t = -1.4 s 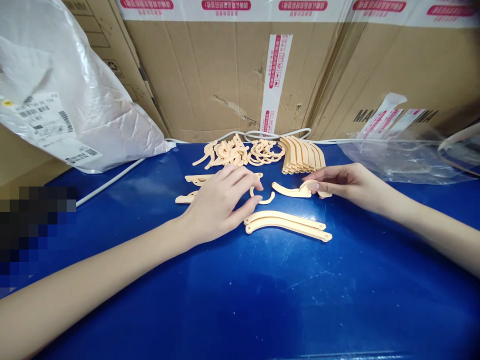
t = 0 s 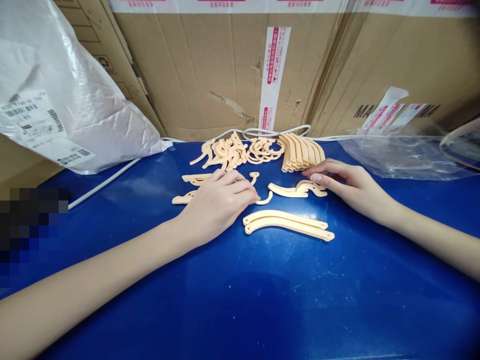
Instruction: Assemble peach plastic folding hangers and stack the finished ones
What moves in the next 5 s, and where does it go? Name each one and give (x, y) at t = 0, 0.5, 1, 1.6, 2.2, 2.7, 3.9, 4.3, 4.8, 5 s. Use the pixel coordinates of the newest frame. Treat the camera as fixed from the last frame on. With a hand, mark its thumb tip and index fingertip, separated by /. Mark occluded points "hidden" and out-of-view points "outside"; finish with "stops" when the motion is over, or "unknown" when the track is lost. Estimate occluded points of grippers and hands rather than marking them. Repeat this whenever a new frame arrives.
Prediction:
peach plastic hanger hook: (261, 196) (261, 195) (261, 196) (263, 189) (269, 189) (276, 182) (279, 170) stops
pair of peach hanger end clips: (297, 190) (297, 190) (296, 189) (285, 190) stops
left hand: (256, 200)/(258, 202) (253, 199)/(257, 201) (253, 198)/(255, 201) (255, 192)/(253, 193) (268, 217)/(269, 214) (262, 210)/(259, 209) (240, 215)/(246, 228) (246, 218)/(252, 226) (263, 233)/(252, 226) (263, 232)/(250, 228)
right hand: (312, 180)/(303, 178) (307, 193)/(301, 183) (307, 192)/(299, 182) (313, 184)/(305, 177) (277, 185)/(272, 184) (282, 184)/(283, 183) (282, 180)/(294, 190) (283, 181)/(291, 189) stops

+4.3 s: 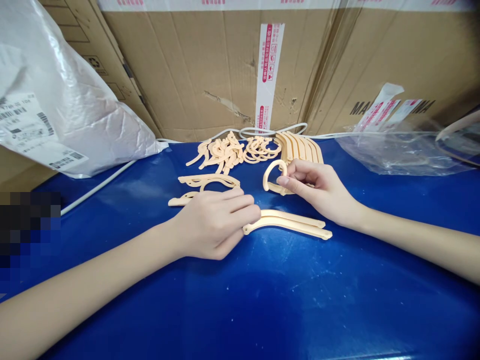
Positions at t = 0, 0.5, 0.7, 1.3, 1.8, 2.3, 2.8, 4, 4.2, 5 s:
peach plastic hanger hook: (274, 170) (274, 171) (274, 171) (276, 172) (275, 175) (274, 177) (281, 182) (287, 176) (287, 176) (282, 176)
long peach hanger arm: (289, 224) (289, 224) (291, 225) (254, 198) (251, 202) (254, 211) (253, 220) (257, 211) stops
left hand: (241, 220)/(248, 228) (259, 234)/(248, 227) (259, 233)/(246, 229) (241, 170)/(246, 182) (253, 204)/(249, 202) (260, 217)/(255, 215) (261, 237)/(253, 224) (255, 220)/(263, 211) (255, 218)/(264, 207) (259, 217)/(266, 205)
right hand: (278, 181)/(286, 188) (278, 181)/(284, 188) (278, 182)/(284, 189) (279, 184)/(286, 191) (276, 190)/(285, 198) (276, 188)/(290, 198) (280, 197)/(277, 193) (285, 186)/(273, 171) (286, 184)/(271, 167) (280, 187)/(266, 171)

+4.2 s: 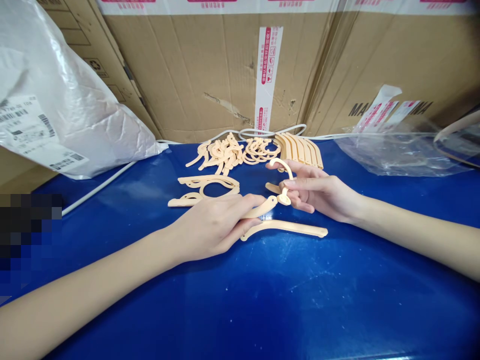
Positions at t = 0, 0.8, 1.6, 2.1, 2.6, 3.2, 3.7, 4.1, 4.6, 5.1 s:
peach plastic hanger hook: (285, 177) (281, 177) (280, 175) (280, 176) (281, 176) (283, 176) (284, 177) (286, 176) (285, 181) (254, 173)
long peach hanger arm: (257, 211) (258, 210) (258, 207) (260, 207) (261, 207) (262, 207) (260, 208) (258, 207) (243, 217) (231, 222)
left hand: (254, 219)/(263, 208) (258, 218)/(264, 206) (254, 216)/(262, 198) (254, 216)/(263, 199) (251, 214)/(263, 199) (246, 210)/(265, 199) (252, 213)/(264, 199) (253, 214)/(261, 199) (265, 215)/(264, 221) (253, 204)/(255, 196)
right hand: (284, 185)/(269, 168) (278, 188)/(264, 172) (278, 185)/(271, 165) (279, 186)/(273, 165) (279, 187)/(274, 166) (278, 189)/(278, 166) (278, 189)/(279, 164) (279, 192)/(284, 165) (280, 203)/(279, 167) (269, 234)/(275, 216)

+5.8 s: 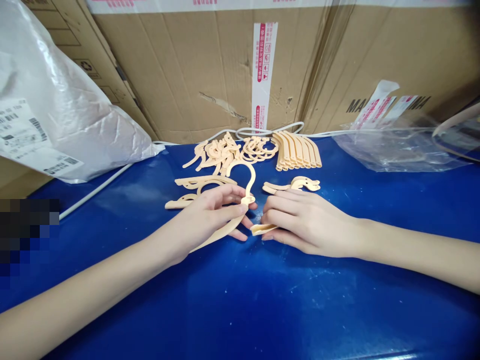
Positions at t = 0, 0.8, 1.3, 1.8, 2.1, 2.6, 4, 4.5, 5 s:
peach plastic hanger hook: (246, 175) (249, 184) (253, 185) (251, 182) (251, 182) (251, 180) (254, 184) stops
long peach hanger arm: (220, 233) (216, 235) (213, 238) (213, 240) (212, 241) (215, 239) (244, 214) (244, 217) (247, 222)
long peach hanger arm: (266, 228) (269, 208) (269, 211) (269, 213) (269, 214) (268, 213) (277, 205) (264, 185) (266, 180)
left hand: (252, 207)/(252, 199) (255, 203)/(257, 208) (257, 204)/(265, 201) (255, 208)/(259, 204) (255, 208)/(260, 205) (255, 209)/(257, 206) (261, 211)/(248, 232) (264, 216)/(256, 228) (266, 226)/(250, 237)
right hand: (265, 236)/(270, 228) (271, 215)/(272, 212) (269, 218)/(270, 212) (268, 220)/(274, 216) (267, 222)/(274, 217) (268, 223)/(274, 218) (266, 216)/(276, 206) (267, 211)/(274, 189) (268, 207)/(263, 201)

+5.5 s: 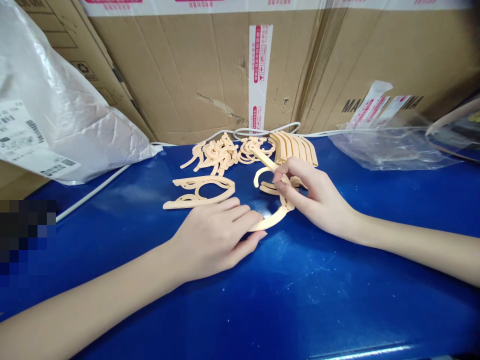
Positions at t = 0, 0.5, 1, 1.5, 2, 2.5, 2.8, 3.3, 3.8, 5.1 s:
peach plastic hanger hook: (265, 176) (277, 171) (292, 176) (291, 176) (288, 189) (285, 192) (285, 192) (277, 187) (283, 178) (290, 184)
long peach hanger arm: (264, 223) (279, 214) (298, 198) (293, 201) (290, 207) (287, 207) (286, 207) (279, 215) (278, 215) (288, 213)
long peach hanger arm: (270, 164) (277, 153) (287, 162) (285, 165) (281, 176) (278, 181) (279, 182) (277, 177) (290, 163) (296, 171)
pair of peach hanger end clips: (277, 187) (277, 187) (293, 181) (247, 212) (252, 210) (240, 229) (171, 256) (244, 218) (245, 223) (256, 217)
left hand: (262, 233)/(257, 226) (269, 227)/(266, 220) (287, 206)/(291, 196) (269, 252)/(253, 239) (263, 243)/(259, 214) (239, 247)/(253, 228) (236, 242)/(253, 225) (252, 213)/(249, 200) (253, 210)/(254, 209) (263, 221)/(247, 223)
right hand: (279, 186)/(278, 189) (298, 170)/(287, 174) (310, 169)/(298, 173) (305, 171)/(296, 175) (301, 183)/(292, 187) (300, 184)/(289, 189) (296, 188)/(289, 186) (290, 218)/(289, 213) (290, 219)/(287, 212) (289, 221)/(284, 211)

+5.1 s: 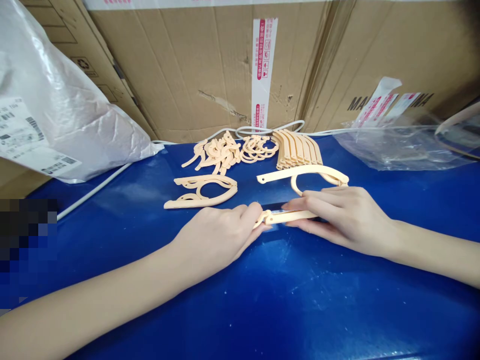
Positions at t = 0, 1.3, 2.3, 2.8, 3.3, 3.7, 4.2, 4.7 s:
peach plastic hanger hook: (295, 184) (293, 190) (293, 191) (292, 189) (288, 185) (292, 192) (286, 180) (282, 178)
long peach hanger arm: (294, 215) (290, 220) (291, 222) (289, 221) (287, 226) (295, 216) (292, 218) (285, 220)
long peach hanger arm: (302, 171) (299, 179) (299, 180) (298, 178) (293, 173) (285, 181) (282, 165) (284, 161)
pair of peach hanger end clips: (259, 219) (259, 225) (259, 227) (258, 227) (257, 226) (257, 225) (259, 231) (254, 201)
left hand: (268, 223)/(250, 225) (266, 225)/(244, 232) (264, 225)/(242, 234) (263, 225)/(242, 235) (272, 237)/(258, 234) (265, 227)/(254, 228) (254, 228)/(255, 225) (231, 212)/(260, 213)
right hand: (294, 224)/(289, 212) (293, 228)/(280, 215) (294, 232)/(281, 218) (293, 231)/(279, 217) (293, 235)/(280, 223) (310, 189)/(301, 191) (301, 188)/(292, 183) (297, 188)/(288, 184)

